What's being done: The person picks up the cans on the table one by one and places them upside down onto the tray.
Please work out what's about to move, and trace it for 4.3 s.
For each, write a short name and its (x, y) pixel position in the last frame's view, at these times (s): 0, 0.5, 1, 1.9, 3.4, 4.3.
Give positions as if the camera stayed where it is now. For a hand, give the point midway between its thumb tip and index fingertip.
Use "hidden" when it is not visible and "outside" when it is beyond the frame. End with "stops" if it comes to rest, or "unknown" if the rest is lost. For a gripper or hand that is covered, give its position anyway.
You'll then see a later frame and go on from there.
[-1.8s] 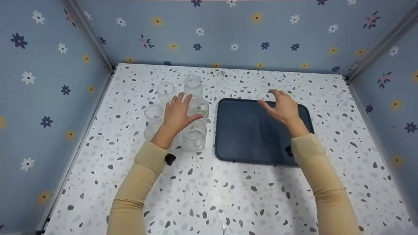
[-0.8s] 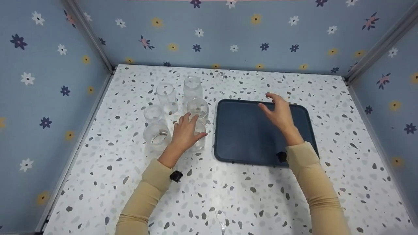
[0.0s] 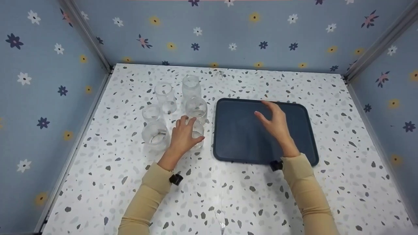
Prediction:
clear wide plastic jar: (194, 136) (199, 135) (205, 130) (223, 129) (232, 123) (256, 111)
left hand: (195, 124) (194, 125) (196, 120) (204, 119) (202, 113) (201, 101)
right hand: (254, 104) (247, 111) (242, 118) (236, 121) (240, 115) (258, 100)

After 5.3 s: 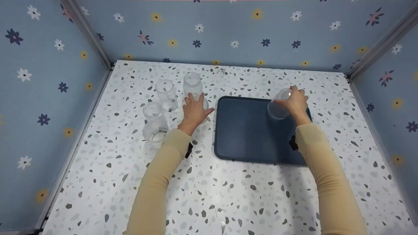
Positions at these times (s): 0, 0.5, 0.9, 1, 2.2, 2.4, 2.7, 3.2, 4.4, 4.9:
clear wide plastic jar: (281, 104) (293, 105) (297, 106) (297, 107) (300, 110) stops
short clear plastic jar: (198, 109) (198, 109) (198, 109) (198, 109) (198, 109) (198, 109) (198, 109) (198, 110) (202, 107) (209, 105)
right hand: (279, 92) (289, 91) (293, 93) (294, 94) (296, 97) (296, 97) (296, 97) (295, 92) (273, 88) (261, 91)

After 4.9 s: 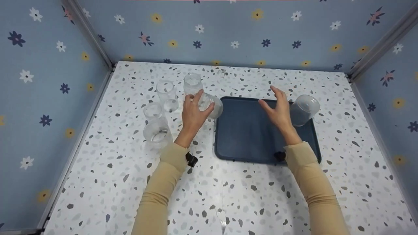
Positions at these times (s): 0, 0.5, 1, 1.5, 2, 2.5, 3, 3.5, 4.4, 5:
short clear plastic jar: (210, 106) (216, 106) (226, 110) (228, 113) (230, 116) (228, 116) (234, 114) (243, 111) (259, 106) (264, 107)
left hand: (204, 94) (207, 95) (209, 100) (211, 103) (211, 106) (209, 106) (208, 105) (208, 114) (191, 118) (175, 117)
right hand: (261, 91) (249, 96) (241, 102) (236, 107) (234, 110) (232, 110) (236, 108) (241, 104) (254, 97) (259, 97)

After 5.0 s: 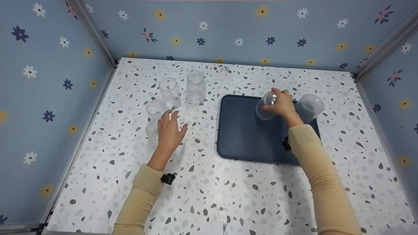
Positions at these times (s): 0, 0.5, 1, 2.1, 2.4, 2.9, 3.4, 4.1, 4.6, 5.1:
short clear plastic jar: (158, 131) (158, 131) (158, 131) (160, 131) (160, 131) (161, 132) (167, 131) (181, 123) (192, 118) (202, 115)
left hand: (177, 115) (166, 115) (161, 116) (159, 119) (158, 120) (158, 122) (163, 122) (173, 113) (180, 109) (187, 106)
right hand: (263, 96) (261, 97) (260, 97) (260, 97) (260, 97) (259, 97) (260, 95) (257, 94) (253, 93) (249, 95)

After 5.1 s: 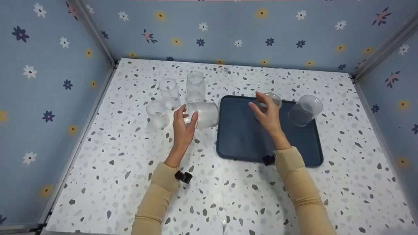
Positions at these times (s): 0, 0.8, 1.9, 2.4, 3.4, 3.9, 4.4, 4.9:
short clear plastic jar: (202, 115) (212, 117) (221, 121) (222, 120) (232, 109) (234, 106) stops
left hand: (187, 106) (194, 109) (205, 113) (204, 110) (195, 89) (199, 79) (196, 73) (195, 71)
right hand: (248, 96) (234, 108) (226, 115) (227, 114) (227, 100) stops

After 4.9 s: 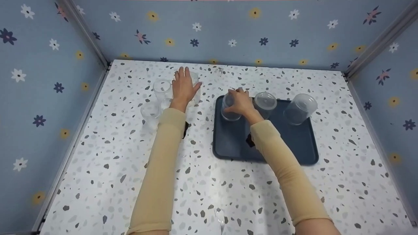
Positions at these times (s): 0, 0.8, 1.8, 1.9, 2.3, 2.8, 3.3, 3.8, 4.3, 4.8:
tall clear plastic jar: (191, 88) (191, 88) (190, 89) (190, 89) (189, 92) (191, 96) (198, 100) (203, 102) (208, 107) (213, 112)
left hand: (189, 72) (191, 71) (189, 73) (189, 74) (188, 78) (191, 86) (195, 88) (197, 88) (198, 94) (199, 101)
right hand: (221, 98) (220, 99) (220, 99) (220, 99) (220, 99) (220, 98) (222, 96) (222, 95) (224, 99) (225, 106)

